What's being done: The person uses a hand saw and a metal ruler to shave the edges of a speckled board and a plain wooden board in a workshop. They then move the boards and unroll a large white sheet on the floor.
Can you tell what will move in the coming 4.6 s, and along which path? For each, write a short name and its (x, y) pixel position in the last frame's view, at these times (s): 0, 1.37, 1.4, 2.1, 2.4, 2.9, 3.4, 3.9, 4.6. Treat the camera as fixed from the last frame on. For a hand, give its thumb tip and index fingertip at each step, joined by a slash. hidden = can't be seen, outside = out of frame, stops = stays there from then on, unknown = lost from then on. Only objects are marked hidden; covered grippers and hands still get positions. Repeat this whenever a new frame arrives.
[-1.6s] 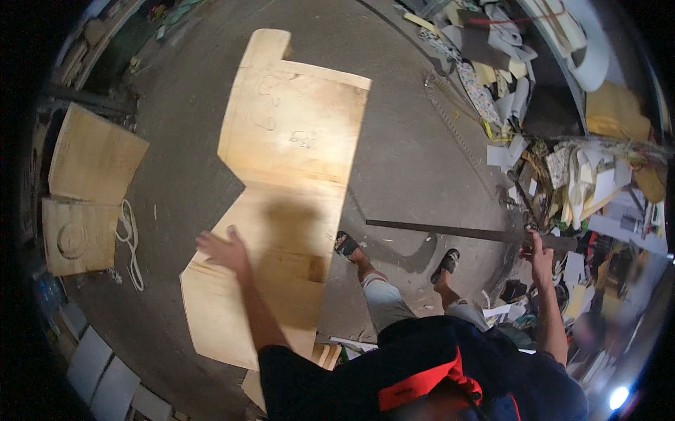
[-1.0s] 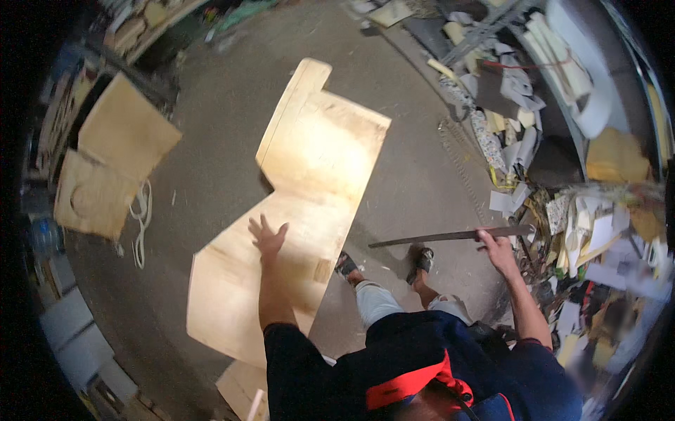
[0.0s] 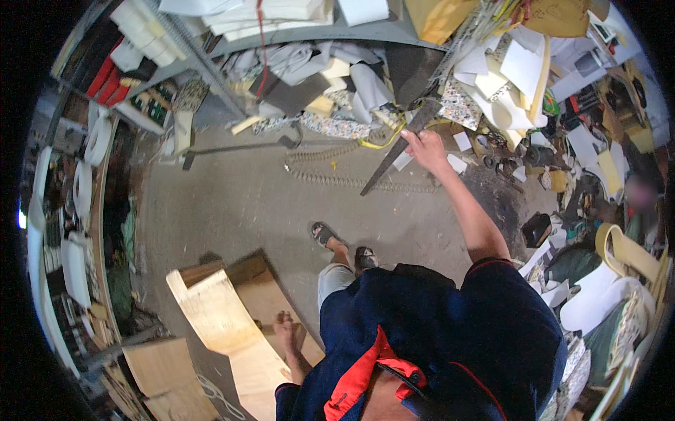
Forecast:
short dark metal ruler: (401, 145) (406, 65) (400, 72) stops
long steel ruler: (241, 147) (241, 147) (241, 147) (260, 146) (249, 150) (205, 145) (197, 340) (306, 369) (248, 355)
left hand: (289, 315)/(286, 313) (311, 208)/(314, 210) (310, 203)/(312, 205) (292, 177)/(286, 194) (286, 174)/(281, 191) (304, 189)/(300, 202) (217, 324)/(209, 314) (326, 407)/(308, 401) (295, 413)/(284, 408)
right hand: (401, 133)/(411, 147) (414, 107)/(415, 101) (402, 115)/(402, 111) (279, 151)/(277, 144) (284, 150)/(283, 145) (238, 142)/(240, 137) (212, 257)/(214, 247) (254, 301)/(239, 307) (213, 346)/(201, 341)

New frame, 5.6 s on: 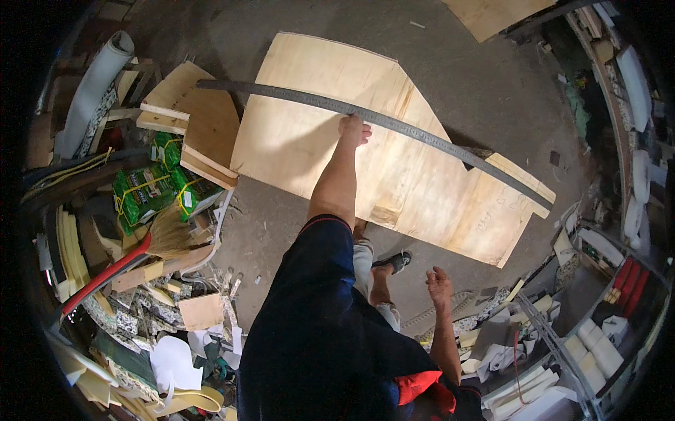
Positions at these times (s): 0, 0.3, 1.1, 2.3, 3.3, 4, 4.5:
long steel ruler: (392, 123) (391, 115) (391, 115) (391, 115) (391, 115) (391, 115) (367, 124)
left hand: (356, 113)/(361, 120) (358, 150)/(349, 143) (300, 197)/(295, 191) (304, 228)/(299, 227) (328, 229)/(321, 226) (303, 139)/(275, 131) (308, 105)/(274, 102)
right hand: (428, 274)/(433, 270) (423, 282)/(430, 278) (422, 279)/(428, 277) (450, 244)/(459, 237) (470, 236)/(474, 234) (454, 179)/(471, 165) (446, 170)/(465, 161)

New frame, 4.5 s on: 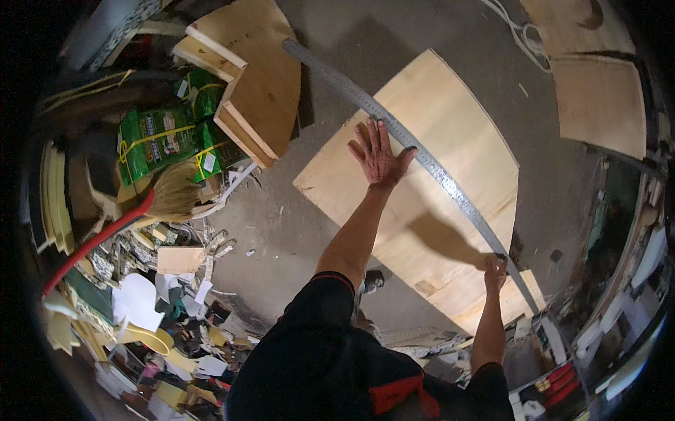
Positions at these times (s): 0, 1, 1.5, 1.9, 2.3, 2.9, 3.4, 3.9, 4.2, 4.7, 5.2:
long steel ruler: (438, 172) (448, 197) (434, 187) (432, 168) (434, 166) (437, 163) (437, 164) (425, 163) (422, 161) (431, 170) (439, 179)
left hand: (413, 151)/(376, 123) (397, 131)/(363, 100) (406, 144)/(371, 109) (419, 153)/(380, 118) (421, 152)/(386, 120) (423, 153)/(395, 129) unknown
right hand: (486, 259)/(502, 256) (485, 244)/(501, 257) (485, 245)/(503, 257) (491, 252)/(507, 262) (493, 252)/(499, 253) (426, 154)/(457, 147) (423, 157)/(457, 151) (421, 156)/(453, 151) (421, 156)/(453, 150) (430, 174)/(451, 158) (454, 205)/(470, 197)

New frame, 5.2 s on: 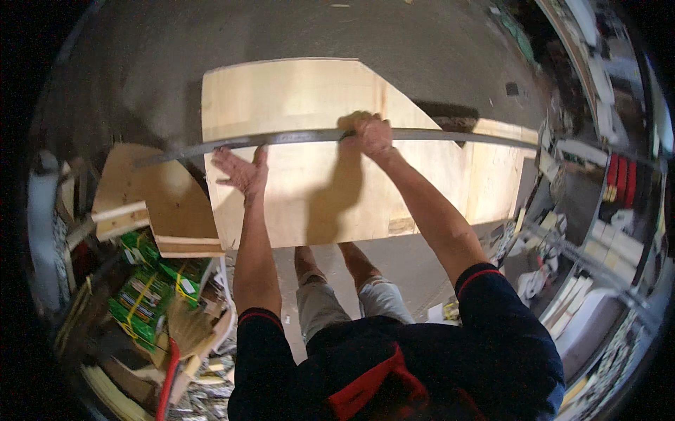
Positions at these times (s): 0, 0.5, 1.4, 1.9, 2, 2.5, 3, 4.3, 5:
long steel ruler: (337, 135) (428, 240) (400, 337) (493, 363) (497, 366) (515, 396) (519, 390) (492, 349) (492, 349)
left hand: (267, 147)/(221, 148) (317, 260)/(302, 239) (412, 353)/(413, 355) (469, 391)/(470, 389) (474, 394)/(475, 392) (439, 321)/(435, 318) (473, 286)/(469, 282) (439, 338)/(428, 334) (495, 231)/(484, 225)
right hand: (344, 144)/(353, 124) (369, 243)/(379, 236) (390, 339)/(403, 332) (440, 379)/(450, 374) (447, 378)/(455, 373) (508, 386)/(506, 389) (512, 376)/(508, 380) (472, 347)/(474, 346) (470, 321)/(468, 322)

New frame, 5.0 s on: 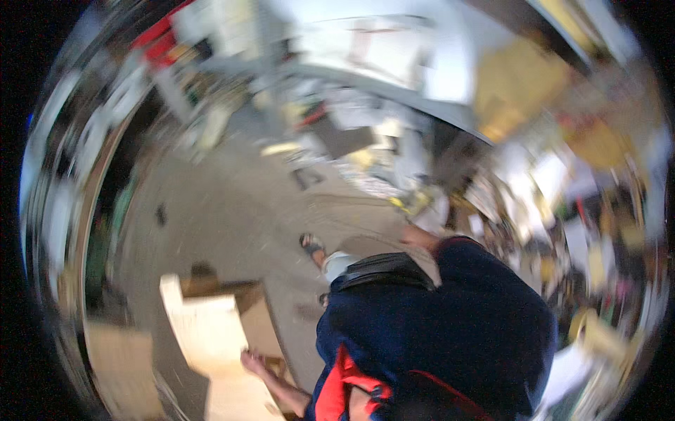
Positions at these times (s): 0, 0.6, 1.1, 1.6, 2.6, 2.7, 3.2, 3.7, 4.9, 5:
large plywood chair frame: (224, 353) (224, 353) (223, 362) (236, 365) (316, 392) (321, 396) (337, 401) (374, 406) (427, 390) (398, 416)
left hand: (242, 350)/(246, 347) (272, 319)/(281, 309) (246, 321)/(256, 318) (240, 318)/(244, 317) (366, 368)/(374, 360) (372, 375)/(380, 367) (396, 391)/(400, 386) (438, 399)/(439, 394) (488, 389)/(485, 389) (491, 392)/(489, 395)
right hand: (399, 242)/(404, 238) (209, 222)/(213, 218) (165, 278)/(169, 277) (169, 277)/(170, 274) (305, 297)/(312, 292) (313, 299)/(322, 294) (354, 315)/(364, 309) (439, 319)/(445, 313) (511, 325)/(509, 317) (511, 319)/(508, 312)

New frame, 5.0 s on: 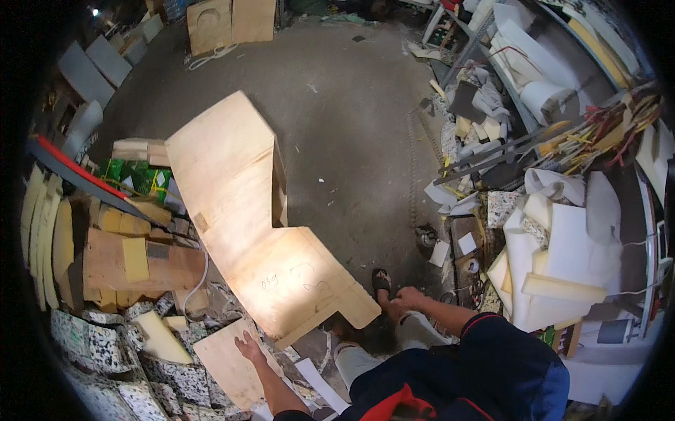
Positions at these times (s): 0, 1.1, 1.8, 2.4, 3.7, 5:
left hand: (245, 332)/(237, 337) (336, 302)/(338, 304) (324, 234)/(322, 242) (270, 154)/(271, 160) (181, 102)/(189, 103) (121, 105)/(125, 105)
right hand: (391, 303)/(397, 299) (454, 235)/(457, 241) (451, 217)/(456, 224) (345, 83)/(345, 87) (264, 42)/(269, 42) unknown

